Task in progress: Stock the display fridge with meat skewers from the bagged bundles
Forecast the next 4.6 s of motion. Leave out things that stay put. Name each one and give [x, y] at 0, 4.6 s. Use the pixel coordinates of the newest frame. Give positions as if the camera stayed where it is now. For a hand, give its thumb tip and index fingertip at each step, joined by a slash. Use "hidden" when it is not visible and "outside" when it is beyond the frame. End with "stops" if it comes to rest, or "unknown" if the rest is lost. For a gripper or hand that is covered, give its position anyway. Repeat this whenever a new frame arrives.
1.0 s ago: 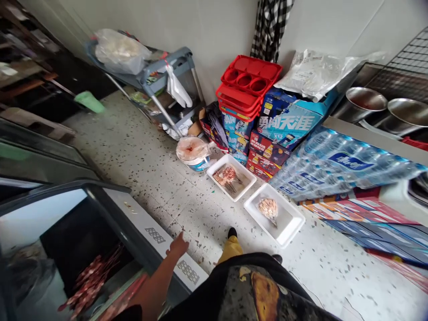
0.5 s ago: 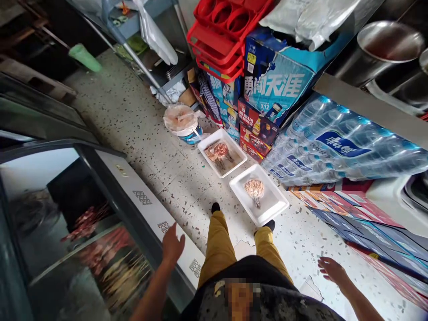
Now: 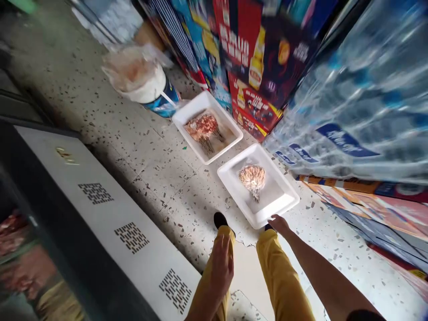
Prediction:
bagged bundle of red and white meat skewers: [209, 124] [210, 113]
right hand: [266, 217]/[267, 215] [219, 129]/[223, 128]

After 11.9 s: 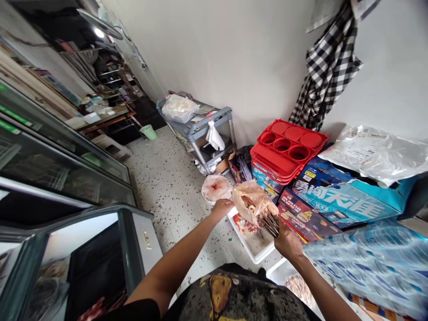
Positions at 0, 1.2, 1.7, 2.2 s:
bagged bundle of orange marinated meat skewers: [254, 204] [253, 209] [260, 213] [265, 207]
left hand: [237, 205]/[236, 209] [220, 192]/[221, 190] [234, 186]/[233, 186] [251, 213]/[250, 210]
right hand: [280, 235]/[277, 215] [291, 252]/[280, 230] [296, 264]/[293, 260] [293, 256]/[287, 249]

